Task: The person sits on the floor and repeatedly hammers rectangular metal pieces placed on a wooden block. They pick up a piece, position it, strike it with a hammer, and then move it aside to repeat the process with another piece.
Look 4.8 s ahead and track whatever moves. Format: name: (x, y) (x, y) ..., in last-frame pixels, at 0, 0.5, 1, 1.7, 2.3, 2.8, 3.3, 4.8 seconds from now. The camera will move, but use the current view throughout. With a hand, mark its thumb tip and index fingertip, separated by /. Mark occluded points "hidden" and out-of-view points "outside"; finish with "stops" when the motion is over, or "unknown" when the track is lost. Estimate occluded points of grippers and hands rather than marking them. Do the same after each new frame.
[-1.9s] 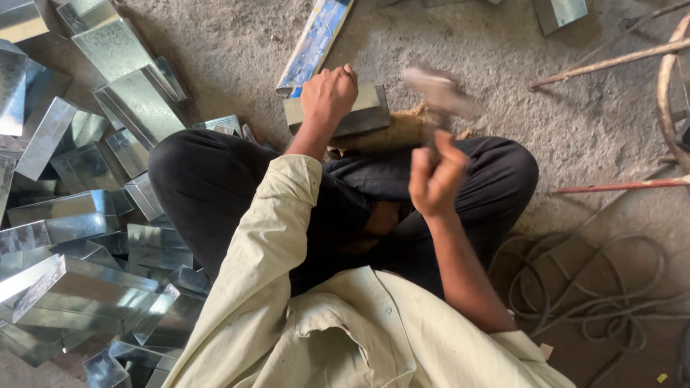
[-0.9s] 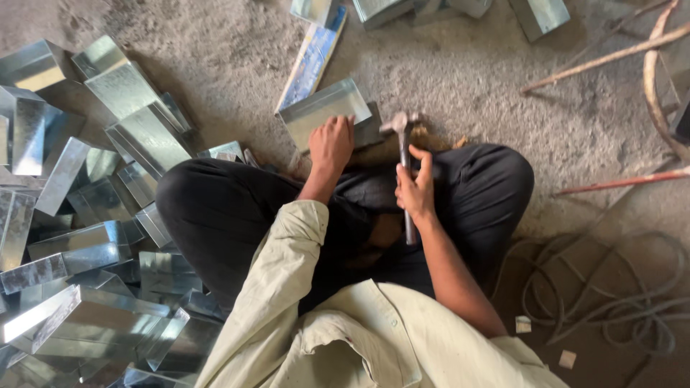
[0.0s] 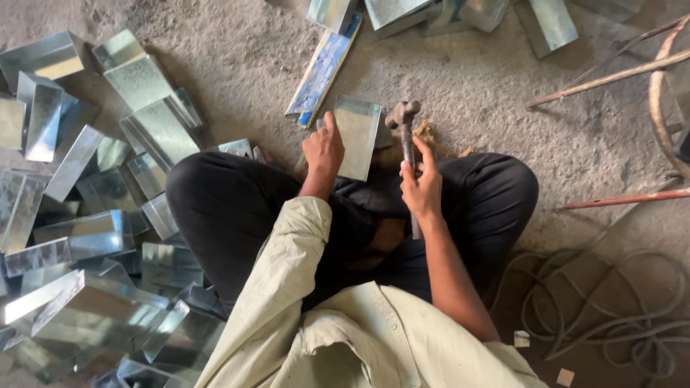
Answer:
ball-peen hammer: (408, 149) (412, 133) (416, 153) (406, 161) (393, 160) (398, 166) (391, 169) (394, 143)
folded sheet-metal piece: (354, 138) (361, 133) (356, 73) (378, 36) stops
folded sheet-metal piece: (99, 313) (99, 313) (99, 313) (99, 313) (67, 299) hidden hidden (347, 144)
left hand: (332, 135)/(328, 121) (336, 126)/(334, 115) (349, 83)/(330, 72) (160, 199)/(107, 189) (94, 232)/(48, 224) unknown
right hand: (405, 165)/(415, 140) (406, 154)/(415, 135) (413, 159)/(420, 140) (396, 172)/(410, 151) (382, 172)/(396, 154) (390, 170)/(394, 162) (384, 168)/(384, 171) (393, 160)/(405, 143)

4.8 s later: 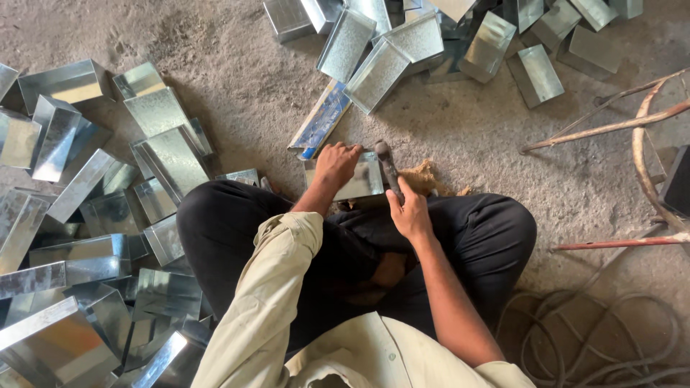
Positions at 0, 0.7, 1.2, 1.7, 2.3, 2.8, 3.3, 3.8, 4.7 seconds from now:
ball-peen hammer: (391, 175) (409, 168) (423, 172) (382, 157) (427, 154) (445, 169) (427, 181) (422, 191) (403, 216)
folded sheet-metal piece: (345, 176) (343, 163) (360, 154) (379, 151) (350, 162) (349, 151) (346, 149) (355, 169) (361, 159)
left hand: (349, 160)/(357, 151) (362, 153)/(361, 147) (363, 156)/(361, 139) (364, 163)/(358, 140) (371, 154)/(372, 146) (378, 180)/(364, 163) (372, 155)/(359, 160) (376, 148)/(362, 165) (337, 156)/(343, 162)
right hand: (390, 190)/(401, 175) (405, 175)/(412, 163) (419, 182)/(426, 157) (388, 176)/(391, 138) (423, 180)/(438, 144) (435, 194)/(455, 164) (424, 205)/(441, 174) (418, 204)/(429, 177) (397, 239)/(412, 208)

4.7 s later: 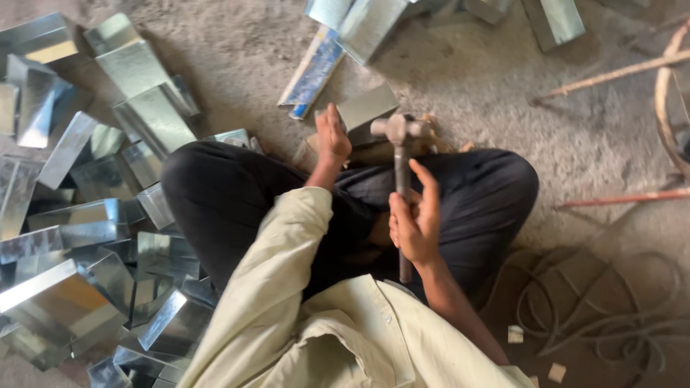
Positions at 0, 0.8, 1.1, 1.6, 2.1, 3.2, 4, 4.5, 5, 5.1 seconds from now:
ball-peen hammer: (402, 175) (432, 170) (435, 168) (424, 144) (424, 140) (391, 99) (391, 113) (401, 127) (409, 145) (416, 145)
folded sheet-metal piece: (359, 112) (320, 104) (351, 145) (361, 137) (344, 125) (381, 105) (379, 105) (343, 121) (341, 130) (337, 129)
left hand: (334, 109)/(340, 115) (352, 110)/(345, 95) (356, 126)/(357, 97) (345, 123)/(363, 101) (359, 114)/(368, 97) (362, 115)/(356, 87) (363, 113)/(360, 88) (358, 107)/(359, 98) (356, 112)/(357, 103) (352, 110)/(353, 94)
right hand: (395, 199)/(412, 165) (426, 194)/(443, 163) (429, 189)/(447, 157) (414, 172)/(431, 142) (422, 152)/(435, 126) (392, 127)/(398, 89) (394, 131)/(399, 95) (403, 134)/(409, 107) (408, 151)/(413, 125) (413, 154)/(420, 129)

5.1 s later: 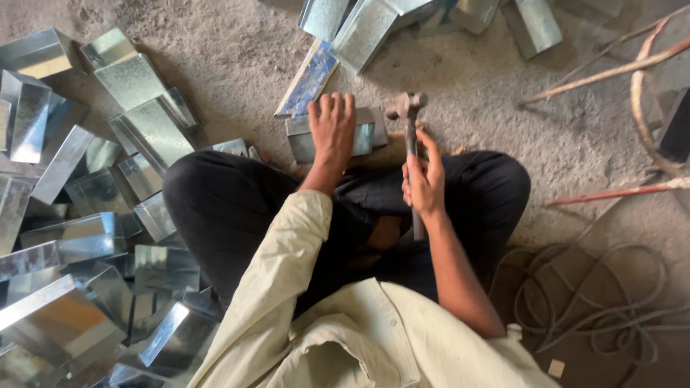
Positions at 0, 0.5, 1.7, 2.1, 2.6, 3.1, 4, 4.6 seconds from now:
ball-peen hammer: (412, 149) (404, 142) (424, 165) (409, 177) (427, 169) (413, 169) (397, 155) (394, 160)
folded sheet-metal piece: (332, 136) (332, 110) (338, 123) (336, 125) (370, 114) (370, 106) (335, 50) outside
left hand: (346, 117)/(346, 101) (361, 136)/(351, 127) (360, 102)/(350, 114) (349, 101)/(344, 118) (334, 106)/(343, 127) (344, 105)/(348, 115) (314, 76)/(286, 60) (82, 281)/(23, 303)
right hand: (410, 158)/(415, 133) (400, 156)/(408, 133) (417, 184)/(428, 159) (405, 193)/(412, 168) (413, 202)/(434, 175) (410, 186)/(417, 158) (389, 165)/(404, 145) (387, 163)/(397, 150)

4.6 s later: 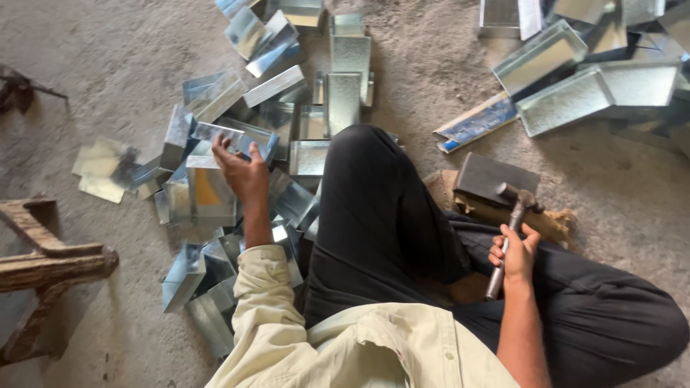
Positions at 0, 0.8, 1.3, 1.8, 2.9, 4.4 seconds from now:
ball-peen hammer: (511, 228) (508, 235) (507, 241) (519, 236) (605, 226) (592, 212)
folded sheet-metal piece: (211, 190) (200, 160) (391, 81) (483, 169) (484, 170) (533, 170)
left hand: (254, 145)/(221, 133) (224, 148)/(203, 148) (393, 104)/(402, 89) (510, 187)/(518, 172) (505, 170)/(513, 161) (505, 172)/(516, 151)
right hand: (503, 226)/(518, 223) (503, 229)/(512, 228) (502, 237)/(500, 231) (513, 230)/(511, 233) (565, 234)/(603, 220) (569, 226)/(608, 211)

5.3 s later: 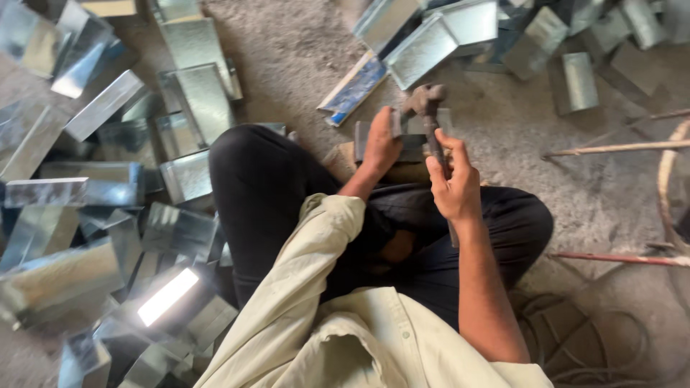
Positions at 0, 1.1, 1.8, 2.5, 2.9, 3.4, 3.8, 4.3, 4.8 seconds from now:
ball-peen hammer: (434, 140) (446, 178) (481, 177) (534, 196) (455, 213) (487, 210) (435, 202) (459, 207) (426, 160)
folded sheet-metal piece: (415, 127) (389, 121) (386, 132) (385, 142) (385, 143) (417, 136) (414, 123) (366, 149) (369, 147)
left hand: (397, 136)/(392, 109) (414, 151)/(404, 132) (412, 133)/(398, 135) (410, 125)/(393, 143) (412, 122)/(397, 139) (384, 124)/(386, 142) (389, 118)/(388, 126) (389, 151)/(402, 127) (376, 131)/(384, 125)
right hand: (433, 157)/(444, 131) (439, 180)/(453, 161) (467, 202)/(492, 179) (498, 217)/(532, 204) (447, 225)/(461, 205) (456, 237)/(497, 213) (428, 224)/(444, 195) (452, 225)/(465, 201) (424, 176)/(436, 155)

